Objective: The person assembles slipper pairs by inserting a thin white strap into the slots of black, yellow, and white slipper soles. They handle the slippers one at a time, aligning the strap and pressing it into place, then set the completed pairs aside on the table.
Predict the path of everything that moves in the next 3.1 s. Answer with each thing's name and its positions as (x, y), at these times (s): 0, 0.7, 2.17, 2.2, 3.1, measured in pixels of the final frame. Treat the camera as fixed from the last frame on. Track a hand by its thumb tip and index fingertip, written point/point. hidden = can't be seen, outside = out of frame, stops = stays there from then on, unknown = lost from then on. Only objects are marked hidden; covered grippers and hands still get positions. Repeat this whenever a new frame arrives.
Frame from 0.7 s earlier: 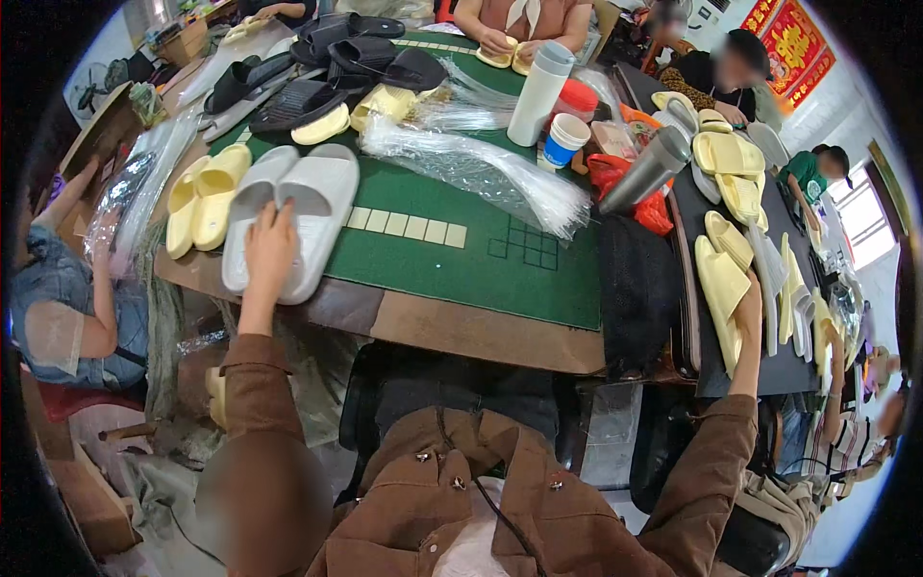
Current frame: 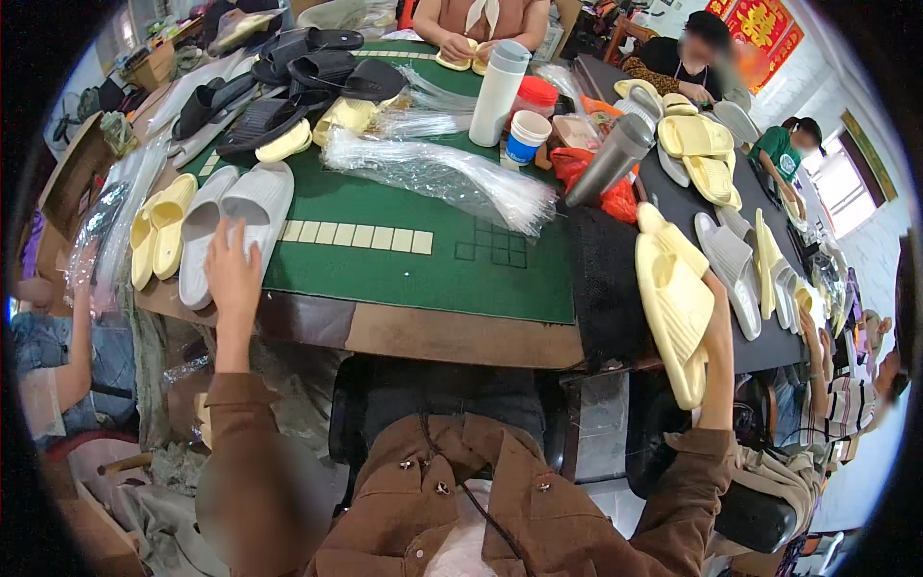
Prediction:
yellow slipper: (674, 317) (423, 307) stops
yellow slipper: (684, 260) (495, 284) (498, 289) (497, 288) (500, 295)
left hand: (250, 245)/(241, 221) (407, 282)/(395, 239) (483, 268)/(488, 239) (484, 270)/(488, 240) (490, 268)/(493, 234)
right hand: (682, 282)/(680, 260) (475, 288)/(481, 263) (528, 223)/(526, 218) (527, 222)/(525, 217) (535, 224)/(530, 222)

